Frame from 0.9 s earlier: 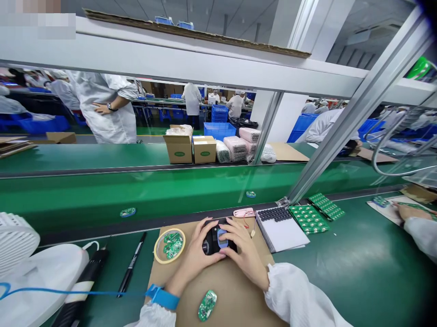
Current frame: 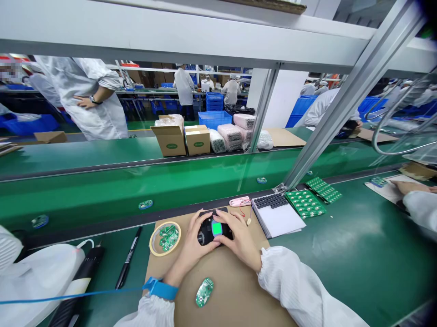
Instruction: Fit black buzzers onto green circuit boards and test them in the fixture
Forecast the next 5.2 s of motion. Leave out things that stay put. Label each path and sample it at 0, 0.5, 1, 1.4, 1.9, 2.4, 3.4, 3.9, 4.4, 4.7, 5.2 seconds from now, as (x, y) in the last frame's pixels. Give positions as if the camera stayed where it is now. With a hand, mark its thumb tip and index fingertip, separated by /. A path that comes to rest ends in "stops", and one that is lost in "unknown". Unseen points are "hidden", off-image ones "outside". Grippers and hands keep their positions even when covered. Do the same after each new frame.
green circuit board with blue-framed display: (217, 229) (218, 228) (218, 208) (239, 197) (274, 179) stops
green circuit board with blue-framed display: (145, 204) (145, 204) (145, 204) (145, 204) (145, 204) (168, 213) (215, 230) stops
right hand: (215, 237)/(214, 214) (215, 237)/(214, 214) (218, 211)/(213, 197) (211, 190)/(213, 185) (193, 198)/(192, 194) (206, 192)/(205, 187) (214, 229)/(212, 224) (215, 236)/(214, 217) (215, 236)/(217, 211) stops

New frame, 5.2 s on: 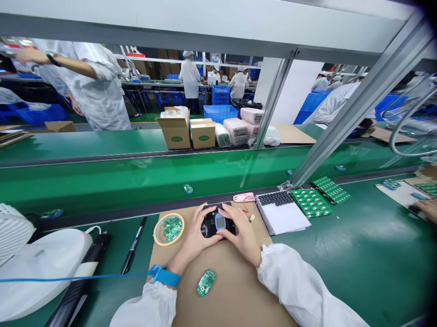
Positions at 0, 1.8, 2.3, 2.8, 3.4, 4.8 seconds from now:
green circuit board with blue-framed display: (221, 222) (356, 164) stops
green circuit board with blue-framed display: (188, 188) (218, 191) (224, 197) (217, 224) (222, 223) (220, 219)
right hand: (218, 229)/(219, 207) (217, 193)/(218, 187) (223, 199)/(224, 193) (221, 234)/(218, 224) (219, 231)/(219, 210) (222, 216)/(214, 203)

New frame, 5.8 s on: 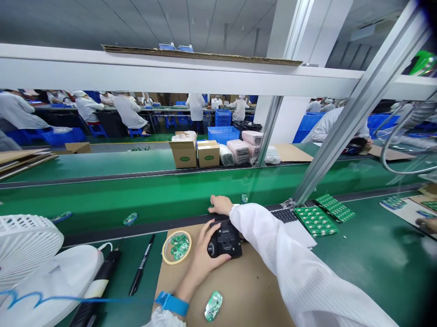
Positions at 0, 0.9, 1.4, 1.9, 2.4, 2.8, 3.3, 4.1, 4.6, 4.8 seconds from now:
green circuit board with blue-framed display: hidden (231, 235) (236, 233) (236, 234) (234, 234) (235, 203) (259, 197) stops
green circuit board with blue-framed display: (130, 219) (130, 219) (130, 219) (130, 219) (130, 219) (130, 219) (130, 219) (228, 239) (229, 237) (230, 236)
right hand: (207, 206)/(209, 201) (226, 249)/(224, 231) (226, 247)/(225, 225) (225, 247)/(225, 225) (225, 248)/(220, 233) (230, 208)/(231, 205) (206, 208)/(207, 203) (228, 251)/(231, 247) (230, 251)/(227, 249) (228, 249)/(225, 243)

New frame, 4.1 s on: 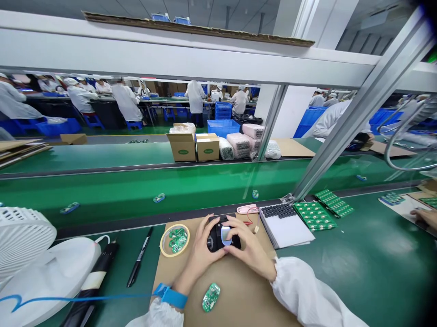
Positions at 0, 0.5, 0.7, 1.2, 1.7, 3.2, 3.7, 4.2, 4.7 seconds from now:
green circuit board with blue-framed display: (226, 235) (228, 231) (229, 231) (231, 230) (231, 231) (266, 188) stops
green circuit board with blue-framed display: (159, 197) (159, 197) (159, 197) (159, 197) (159, 197) (217, 192) (216, 230) (222, 226) (225, 227)
right hand: (225, 245)/(228, 242) (227, 245)/(224, 243) (225, 243)/(223, 237) (224, 241)/(224, 218) (224, 242)/(225, 217) (216, 192)/(217, 188) (226, 242)/(230, 244) (227, 243)/(229, 235) (227, 239)/(228, 216)

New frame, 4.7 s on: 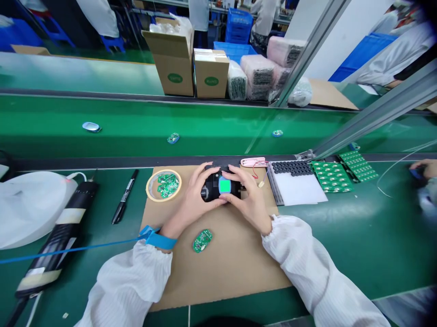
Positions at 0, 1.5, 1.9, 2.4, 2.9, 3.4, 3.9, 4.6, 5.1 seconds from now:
green circuit board with blue-framed display: (225, 185) (238, 146) (244, 140) (258, 128) stops
green circuit board with blue-framed display: (173, 138) (173, 138) (173, 138) (221, 159) (219, 188) (221, 187) (223, 186) (222, 188) hidden
right hand: (221, 192)/(226, 167) (239, 151)/(236, 143) (227, 142)/(228, 134) (217, 161)/(219, 157) (222, 197)/(221, 194) (221, 192)/(232, 162) (220, 194)/(235, 160) (221, 193)/(216, 170) (234, 136)/(237, 133)

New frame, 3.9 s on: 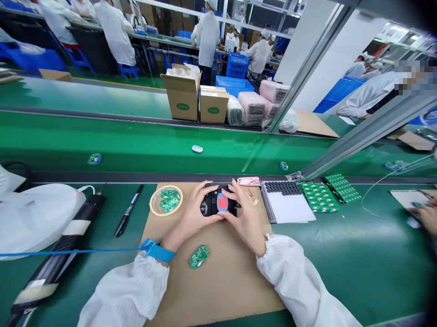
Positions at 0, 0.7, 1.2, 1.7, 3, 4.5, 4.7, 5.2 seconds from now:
green circuit board with blue-framed display: (223, 203) (222, 204) hidden hidden (301, 169) (301, 169) (301, 169) hidden
green circuit board with blue-framed display: (197, 149) (197, 149) (197, 149) (218, 154) (217, 201) (226, 202) (226, 203) (241, 163)
right hand: (220, 210)/(233, 179) (220, 209)/(217, 188) (233, 157)/(236, 154) (220, 154)/(220, 152) (218, 208)/(223, 186) (220, 208)/(228, 181) (219, 209)/(226, 183) (236, 164)/(236, 163)

